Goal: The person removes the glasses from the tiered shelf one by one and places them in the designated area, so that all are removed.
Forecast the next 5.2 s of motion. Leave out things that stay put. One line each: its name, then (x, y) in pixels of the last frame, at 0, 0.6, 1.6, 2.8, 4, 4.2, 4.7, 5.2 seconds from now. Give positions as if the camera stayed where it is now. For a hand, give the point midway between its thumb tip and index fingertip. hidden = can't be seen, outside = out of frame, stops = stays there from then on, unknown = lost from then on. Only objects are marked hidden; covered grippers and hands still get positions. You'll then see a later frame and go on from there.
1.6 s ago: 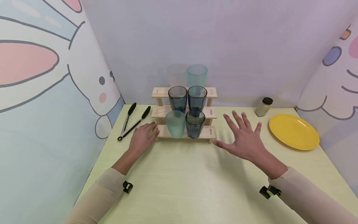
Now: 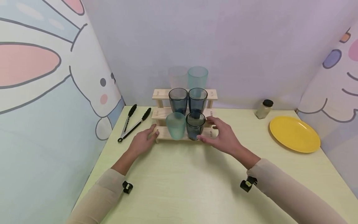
short smoky gray glass: (195, 126) (195, 126) (198, 127) (231, 124) stops
right hand: (202, 129) (194, 125) (196, 124) (230, 120) (229, 120) (229, 121) (232, 113) (216, 114)

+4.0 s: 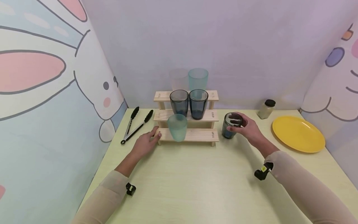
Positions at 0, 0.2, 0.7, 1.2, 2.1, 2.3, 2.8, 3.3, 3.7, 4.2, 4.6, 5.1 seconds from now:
frosted teal glass: (178, 128) (178, 128) (178, 128) (178, 128) (178, 128) (178, 128) (178, 127) (180, 128) (188, 128) (203, 126) (221, 119) (238, 112)
right hand: (231, 121) (231, 121) (233, 114) (217, 115) (184, 127) (180, 127) (176, 124) (177, 125) (183, 126) (200, 123) (218, 114) (235, 107)

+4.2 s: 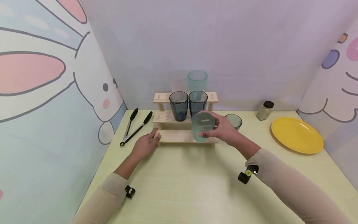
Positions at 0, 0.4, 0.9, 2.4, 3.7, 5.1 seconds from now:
frosted teal glass: (202, 127) (220, 120) (237, 113) (250, 126) stops
right hand: (199, 125) (217, 116) (234, 109) (250, 124) (249, 125) (212, 105)

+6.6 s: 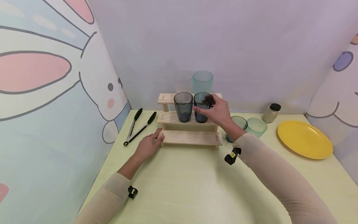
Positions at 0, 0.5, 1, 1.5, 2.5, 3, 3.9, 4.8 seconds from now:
tall dark blue glass: (202, 107) (208, 107) (220, 106) (237, 107) (269, 108) (281, 109) (281, 124) (276, 131)
right hand: (200, 103) (204, 102) (216, 101) (234, 102) (266, 102) (279, 101) (278, 120) (274, 128)

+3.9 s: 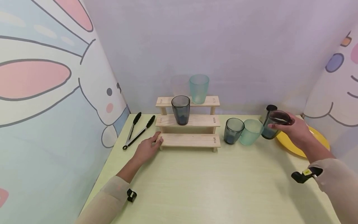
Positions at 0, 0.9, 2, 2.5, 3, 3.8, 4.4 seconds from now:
tall dark blue glass: (275, 124) (271, 131) stops
right hand: (273, 120) (270, 129) (271, 113) (246, 108) (216, 110) (185, 106) (178, 104)

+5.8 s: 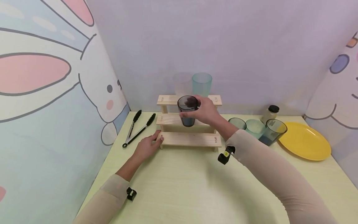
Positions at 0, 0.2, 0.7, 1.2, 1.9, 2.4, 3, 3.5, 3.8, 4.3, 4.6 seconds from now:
tall dark gray-blue glass: (188, 111) (191, 111) (204, 115) (217, 123) (230, 137) (237, 144) (239, 147) stops
right hand: (183, 107) (187, 108) (200, 112) (213, 121) (228, 135) (234, 142) (238, 146) (237, 147) (237, 147) (241, 144) (247, 138)

